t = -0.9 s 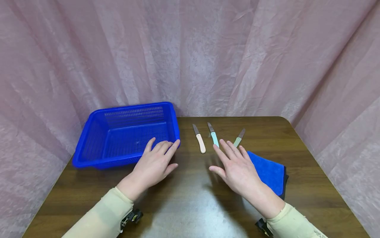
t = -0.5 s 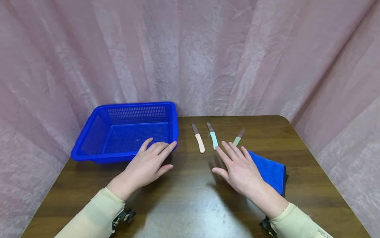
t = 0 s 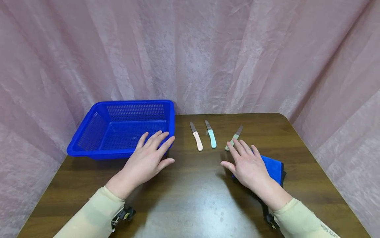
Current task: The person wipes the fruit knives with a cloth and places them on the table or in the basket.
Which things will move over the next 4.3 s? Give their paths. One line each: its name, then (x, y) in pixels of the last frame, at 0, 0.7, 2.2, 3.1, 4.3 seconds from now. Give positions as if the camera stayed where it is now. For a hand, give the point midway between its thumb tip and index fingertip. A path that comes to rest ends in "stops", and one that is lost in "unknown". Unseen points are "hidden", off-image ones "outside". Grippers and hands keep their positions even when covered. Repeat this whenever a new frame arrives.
blue cloth with black edging: (268, 170) (268, 170) (268, 170) (260, 174) (257, 174)
left hand: (172, 149) (190, 148) (202, 149) (204, 145) (192, 138)
right hand: (223, 153) (234, 151) (234, 157) (231, 161) (236, 168)

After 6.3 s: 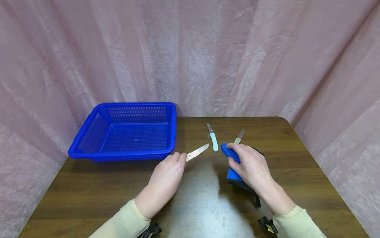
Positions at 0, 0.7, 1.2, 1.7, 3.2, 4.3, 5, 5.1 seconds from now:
blue cloth with black edging: (239, 167) (228, 167) (217, 169) (212, 172) (222, 165) (209, 170) (211, 169) (213, 168)
right hand: (226, 151) (214, 153) (202, 155) (195, 160) (209, 149) (195, 156) (197, 154) (198, 153)

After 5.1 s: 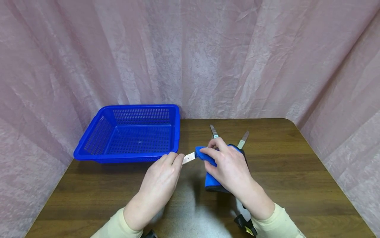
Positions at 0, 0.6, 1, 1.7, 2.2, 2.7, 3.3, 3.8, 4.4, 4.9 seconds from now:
blue cloth with black edging: (216, 171) (222, 166) (227, 163) (215, 170) (213, 174) (217, 169) (224, 163) stops
right hand: (202, 155) (208, 149) (214, 146) (200, 156) (198, 159) (204, 154) (211, 147) stops

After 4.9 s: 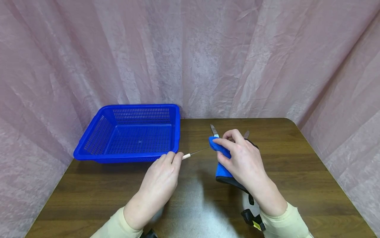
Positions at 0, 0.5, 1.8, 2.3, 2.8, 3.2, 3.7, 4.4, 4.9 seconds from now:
blue cloth with black edging: (226, 163) (225, 164) (221, 167) (216, 173) (213, 176) (214, 175) (218, 171) (223, 166) (225, 163)
right hand: (214, 146) (212, 148) (207, 151) (201, 158) (197, 162) (198, 160) (203, 156) (209, 150) (213, 148)

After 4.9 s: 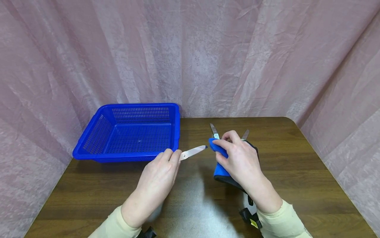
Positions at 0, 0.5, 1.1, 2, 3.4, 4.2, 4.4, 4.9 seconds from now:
blue cloth with black edging: (225, 163) (218, 165) (212, 172) (217, 168) (223, 163) (213, 171) stops
right hand: (213, 147) (203, 151) (195, 159) (202, 154) (211, 147) (196, 157) stops

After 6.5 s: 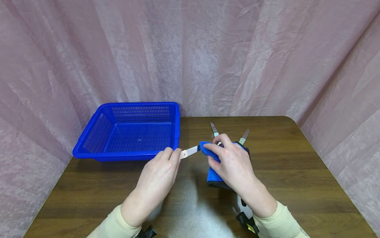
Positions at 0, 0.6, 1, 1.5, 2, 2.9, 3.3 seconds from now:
cream-handled fruit knife: (184, 154) (184, 153) (183, 153) (182, 152) (178, 148) (163, 136) (157, 129)
left hand: (177, 154) (177, 154) (177, 154) (175, 153) (171, 150) (158, 138) (152, 133)

